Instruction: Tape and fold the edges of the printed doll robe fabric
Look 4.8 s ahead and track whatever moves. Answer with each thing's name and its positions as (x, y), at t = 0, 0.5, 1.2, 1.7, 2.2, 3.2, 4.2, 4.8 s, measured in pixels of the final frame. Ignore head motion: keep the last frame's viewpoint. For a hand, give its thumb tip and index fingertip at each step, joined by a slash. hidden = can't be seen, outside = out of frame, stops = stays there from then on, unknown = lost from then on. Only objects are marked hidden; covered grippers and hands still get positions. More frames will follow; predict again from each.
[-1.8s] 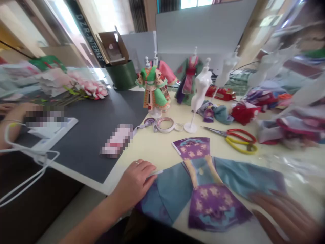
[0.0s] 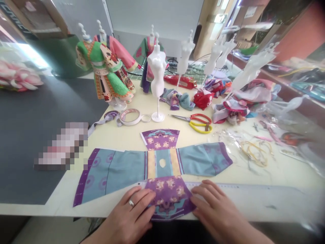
white double-sided tape roll: (131, 117) (131, 117) (131, 117) (131, 117) (131, 117) (133, 112) (166, 136) (169, 140)
left hand: (153, 220)/(157, 212) (150, 237)/(151, 214) (139, 151)/(142, 151) (148, 135)/(150, 138) (106, 116)/(108, 118) (127, 117)/(130, 119) (169, 149)/(174, 147) (171, 152)/(176, 150)
right hand: (198, 207)/(190, 201) (196, 204)/(190, 205) (177, 171)/(175, 173) (187, 129)/(183, 130) (191, 128)/(189, 128) (190, 130)/(187, 130) (184, 143)/(181, 138) (183, 142)/(185, 146)

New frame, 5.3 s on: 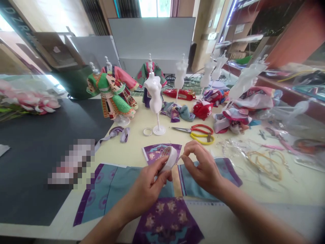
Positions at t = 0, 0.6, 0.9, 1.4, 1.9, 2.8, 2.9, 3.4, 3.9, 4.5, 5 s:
white double-sided tape roll: (167, 160) (162, 163) (161, 160) (161, 157) (160, 157) (159, 156) (159, 156) (159, 157) (162, 159) (161, 157) (145, 159)
left hand: (171, 170)/(174, 157) (167, 168)/(169, 157) (167, 165)/(169, 163) (169, 160)/(169, 162) (167, 158)/(167, 162) (168, 157)/(168, 160) (168, 157)/(168, 161) (167, 156)/(167, 161) (169, 156)/(168, 164) (163, 155)/(164, 161) (145, 159)/(146, 163)
right hand: (185, 155)/(187, 159) (188, 156)/(188, 159) (188, 154)/(190, 158) (190, 152)/(190, 156) (186, 153)/(187, 155) (187, 154)/(188, 157) (187, 155)/(189, 158) (187, 156)/(189, 160) (187, 151)/(188, 154) (222, 124)/(222, 124) (211, 130)/(212, 131)

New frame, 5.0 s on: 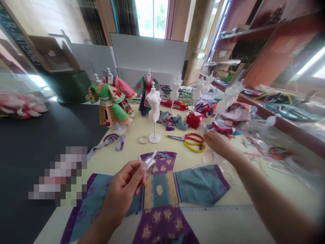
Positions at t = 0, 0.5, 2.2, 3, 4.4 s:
white double-sided tape roll: (147, 166) (143, 168) (134, 190) (141, 198) (144, 186)
red and yellow handled scissors: (188, 141) (189, 141) (204, 175) (158, 184) (168, 177)
left hand: (145, 167)/(146, 170) (141, 168)/(140, 174) (135, 191)/(140, 192) (140, 205)/(158, 188) (146, 190)/(151, 198)
right hand: (203, 139)/(204, 140) (201, 139)/(202, 137) (180, 184)/(183, 177) (154, 192)/(157, 183) (153, 188)/(162, 181)

